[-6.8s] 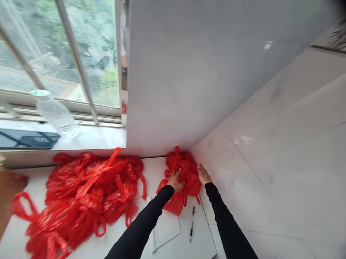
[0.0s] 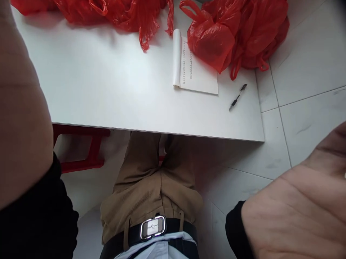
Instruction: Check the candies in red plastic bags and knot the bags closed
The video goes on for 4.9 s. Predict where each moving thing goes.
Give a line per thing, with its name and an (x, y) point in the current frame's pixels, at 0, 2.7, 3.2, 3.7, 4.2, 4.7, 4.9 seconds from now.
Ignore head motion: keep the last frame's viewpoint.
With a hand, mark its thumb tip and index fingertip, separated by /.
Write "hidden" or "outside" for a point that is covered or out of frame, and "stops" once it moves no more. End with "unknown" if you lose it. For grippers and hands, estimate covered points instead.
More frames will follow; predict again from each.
red plastic bag of candies: (211, 43) (211, 43) (211, 43) (211, 43) (170, 34) (137, 100) (127, 109)

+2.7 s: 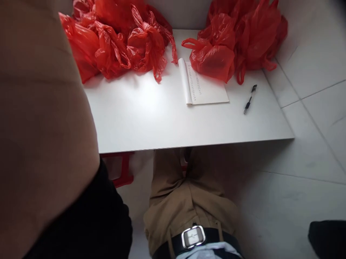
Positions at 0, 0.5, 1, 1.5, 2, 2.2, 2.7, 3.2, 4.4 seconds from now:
red plastic bag of candies: (212, 61) (212, 61) (212, 61) (178, 62) (162, 122) (155, 131) (172, 133) (172, 128) (167, 132)

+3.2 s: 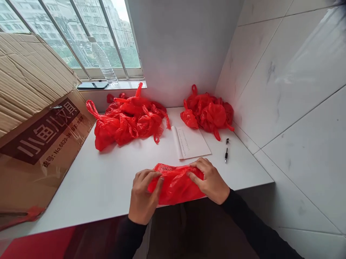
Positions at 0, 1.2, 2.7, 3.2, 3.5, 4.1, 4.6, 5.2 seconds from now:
red plastic bag of candies: (176, 185) (171, 191) (173, 195) (172, 193) (171, 191) (195, 208) (179, 214) (183, 216)
left hand: (159, 179)/(157, 175) (142, 188)/(138, 187) (137, 204)/(136, 187) unknown
right hand: (192, 172)/(190, 166) (187, 199)/(194, 202) (193, 186)/(183, 180) (204, 185)/(195, 182) (224, 182)/(218, 179) (189, 216)/(177, 214) (203, 193)/(197, 199) (183, 183)/(172, 174)

